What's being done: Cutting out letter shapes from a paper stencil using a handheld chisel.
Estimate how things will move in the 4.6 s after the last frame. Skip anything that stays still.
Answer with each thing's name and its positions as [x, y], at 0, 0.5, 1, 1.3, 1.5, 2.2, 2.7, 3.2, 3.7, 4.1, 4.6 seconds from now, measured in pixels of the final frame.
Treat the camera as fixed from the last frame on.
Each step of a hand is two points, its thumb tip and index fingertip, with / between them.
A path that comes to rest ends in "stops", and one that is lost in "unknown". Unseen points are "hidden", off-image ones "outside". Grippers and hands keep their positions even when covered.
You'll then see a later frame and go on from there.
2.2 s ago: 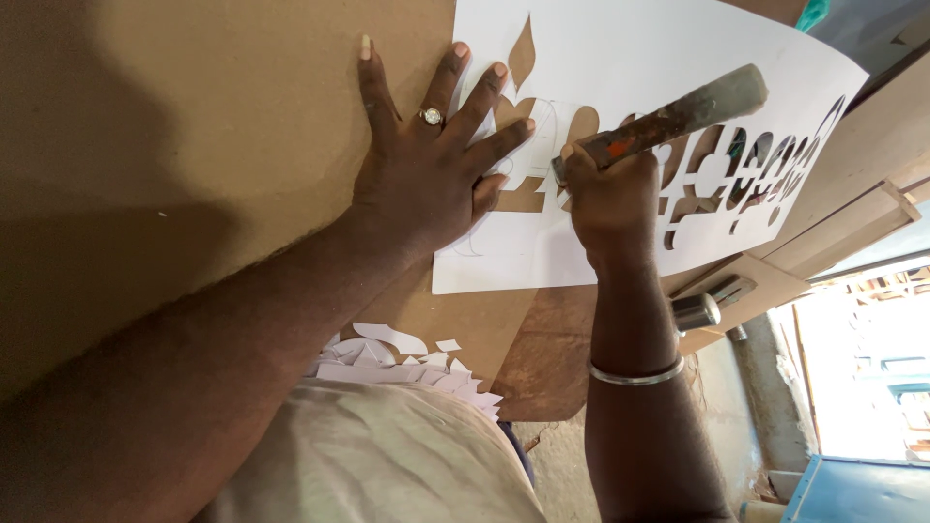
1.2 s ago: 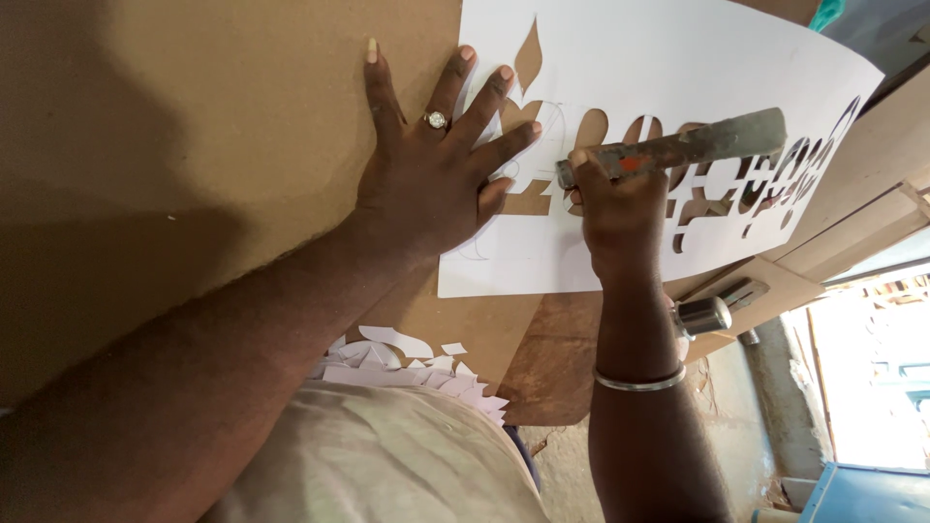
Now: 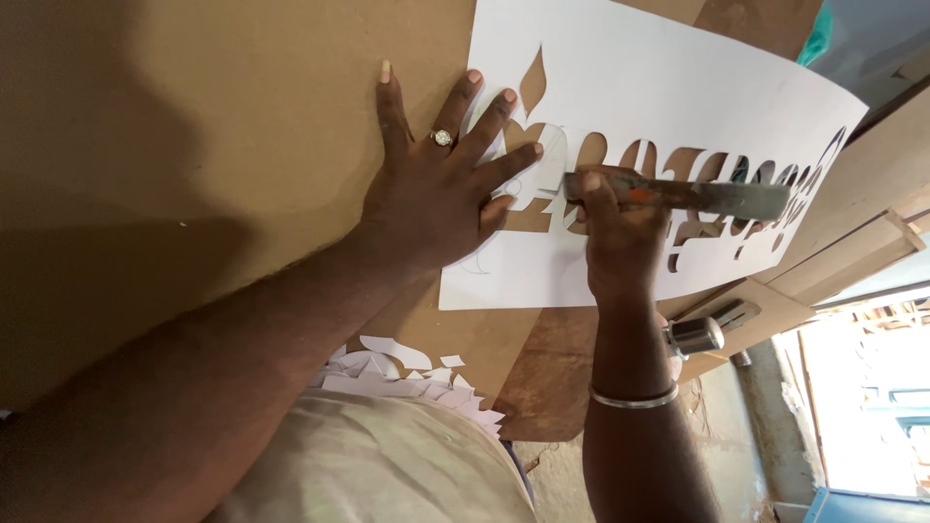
flat metal chisel with orange mark: [677, 195] [668, 178] [706, 173] [652, 246] [690, 260] [658, 213] [659, 192] [658, 176] [654, 176] [652, 177] [662, 204]
long curved white paper cutout: [551, 161] [546, 158] [567, 204] [382, 372] stops
right hand: [591, 176]/[588, 180] [587, 141]/[571, 117] [621, 160]/[597, 157] [607, 229]/[558, 230] [636, 213]/[602, 209] [585, 184]/[580, 187] [583, 173]/[574, 186] [581, 169]/[577, 178] [574, 177]/[574, 182] [576, 184]/[567, 201] [583, 187]/[575, 194]

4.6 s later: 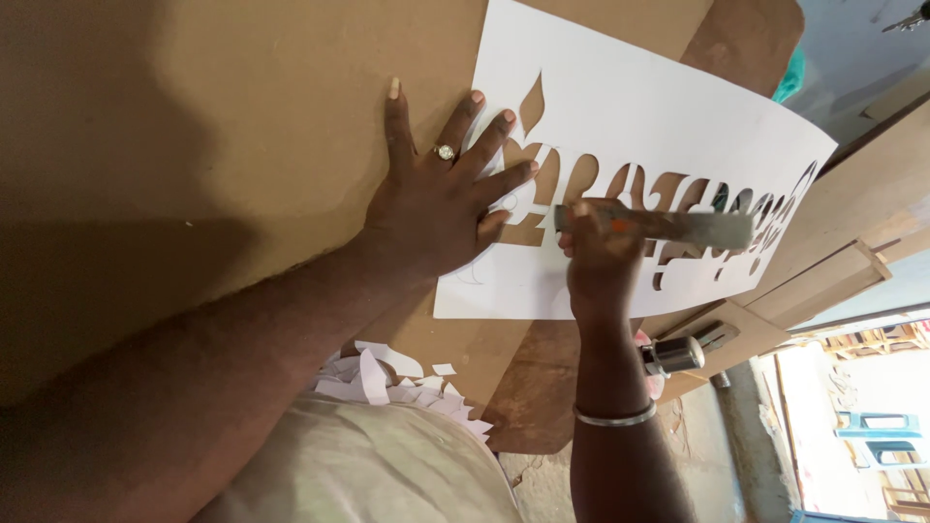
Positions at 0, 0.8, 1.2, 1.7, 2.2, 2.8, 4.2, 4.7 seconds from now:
flat metal chisel with orange mark: [654, 225] [703, 343] [774, 319] [736, 325] [702, 300] [654, 265] [644, 251] [657, 255]
white paper stencil sheet: [634, 187] [634, 187] [630, 178] [607, 190] [553, 267] [533, 283] stops
left hand: [507, 216]/[529, 163] [503, 224]/[524, 168] [501, 224]/[517, 164] [511, 212]/[519, 164] [498, 237]/[535, 181] [510, 247]/[536, 200] stops
right hand: [579, 206]/[571, 212] [690, 307]/[665, 297] [765, 285]/[734, 280] [715, 298]/[694, 282] unknown

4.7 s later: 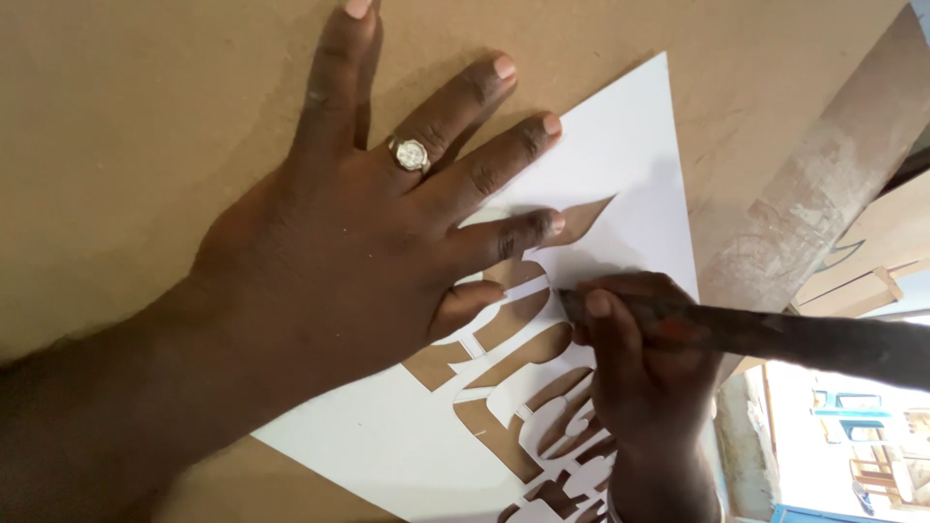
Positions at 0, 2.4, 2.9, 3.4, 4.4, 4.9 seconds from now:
flat metal chisel with orange mark: [756, 334] hidden hidden hidden [705, 323] [705, 312]
white paper stencil sheet: [530, 356] [586, 358] [719, 348] [780, 362] [705, 325] [705, 325]
left hand: [499, 304]/[542, 209] [509, 240]/[558, 118] [500, 292]/[523, 154] [486, 397]/[507, 284] stops

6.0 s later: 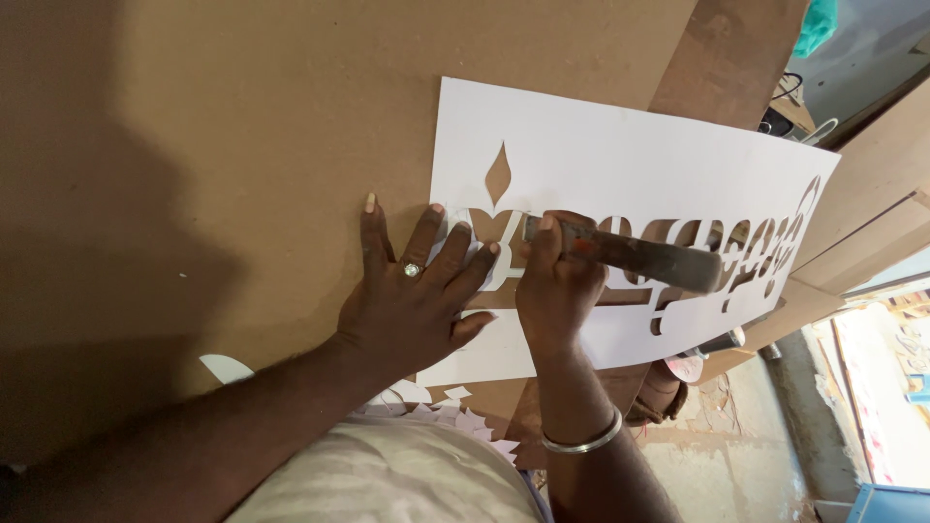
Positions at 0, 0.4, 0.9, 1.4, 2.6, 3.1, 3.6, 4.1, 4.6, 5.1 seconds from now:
flat metal chisel with orange mark: [622, 251] [622, 279] [669, 305] [657, 312] [612, 260] [610, 257] [604, 256] [598, 258] [594, 261] [606, 265]
white paper stencil sheet: [618, 240] [618, 240] [657, 251] [641, 249] [614, 252] stops
left hand: [493, 317]/[487, 246] [484, 320]/[484, 252] [478, 313]/[468, 243] [478, 327]/[488, 259] [477, 339]/[482, 262] [476, 340]/[481, 266] [476, 341]/[480, 267] [476, 342]/[481, 267] [477, 339]/[482, 265] [477, 338]/[476, 259]
right hand: [550, 221]/[543, 223] [555, 233]/[557, 222] [608, 251]/[613, 239] [604, 259]/[611, 244] [541, 242]/[535, 246] [536, 244]/[529, 249] [534, 249]/[526, 253] [526, 252]/[521, 254] [521, 262]/[519, 266] [525, 261]/[522, 264]

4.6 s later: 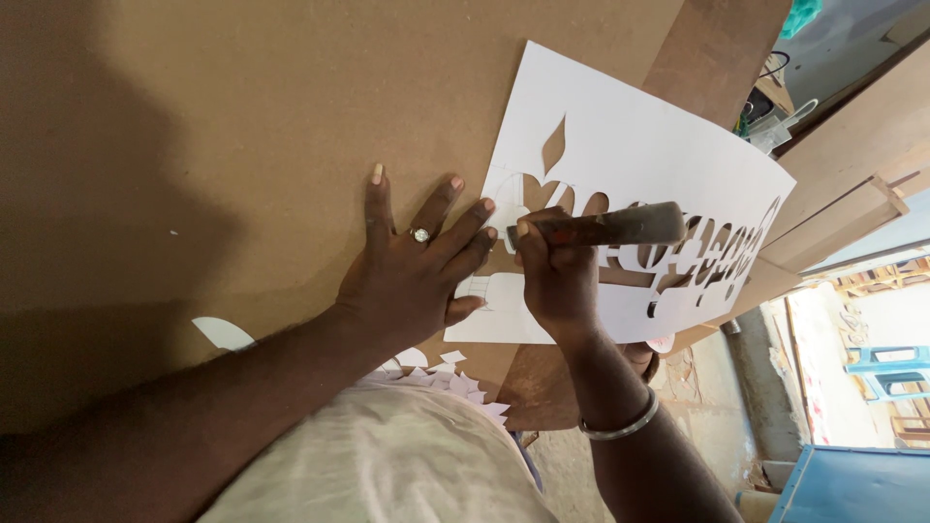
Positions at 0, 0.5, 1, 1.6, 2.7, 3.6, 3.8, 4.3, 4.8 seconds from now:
flat metal chisel with orange mark: [596, 230] [608, 233] [615, 206] [613, 201] [602, 191] [589, 200] [587, 200] [581, 203] [580, 208]
right hand: [524, 231]/[521, 234] [528, 229]/[525, 232] [541, 181]/[520, 197] [544, 184]/[522, 194] [525, 188]/[516, 198] [513, 206]/[507, 215] [513, 209]/[507, 221] [507, 219]/[506, 233] [507, 224]/[505, 232]

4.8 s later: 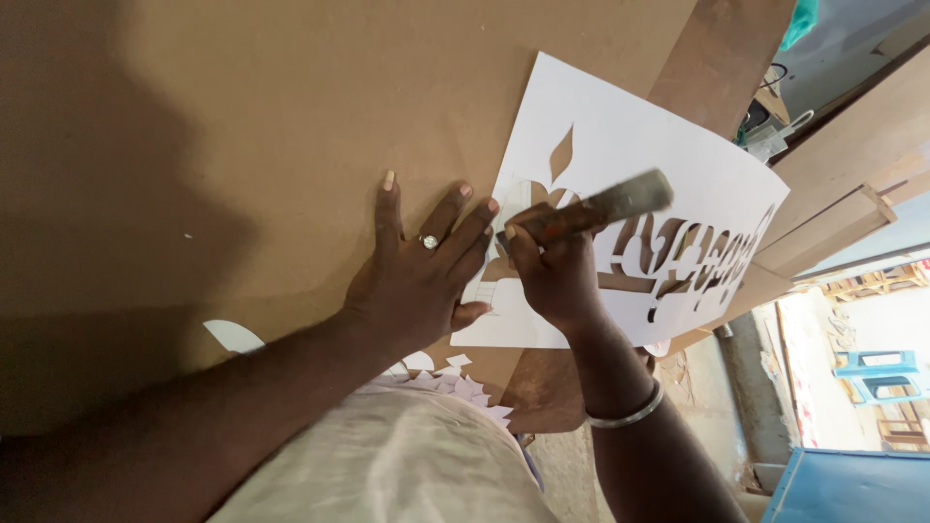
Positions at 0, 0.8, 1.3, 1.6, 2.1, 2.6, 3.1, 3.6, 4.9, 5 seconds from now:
flat metal chisel with orange mark: [584, 215] [604, 244] [607, 249] [612, 217] [635, 179] [595, 299] [601, 344] [591, 311] [599, 265] [599, 267]
white paper stencil sheet: [619, 227] [619, 227] [619, 227] [631, 232] [630, 232] [622, 252] [609, 281] [633, 238] [617, 236] [617, 236]
petal-shaped white paper cutout: [513, 202] [513, 202] [513, 202] [507, 190] [466, 282] [429, 368] hidden hidden hidden hidden
left hand: [485, 309]/[482, 226] [485, 308]/[480, 228] [489, 307]/[484, 226] [491, 307]/[488, 226] [490, 307]/[487, 227] [496, 308]/[490, 226] [487, 303]/[488, 233] [481, 294]/[488, 236] [484, 271]/[483, 249] [484, 271]/[484, 246]
right hand: [511, 231]/[509, 239] [529, 238]/[526, 236] [527, 233]/[524, 223] [534, 203]/[534, 179] [550, 189]/[537, 202] [524, 329]/[502, 313] [547, 306]/[545, 280] [549, 243]/[556, 220] [537, 234]/[522, 242] [539, 234]/[522, 239]

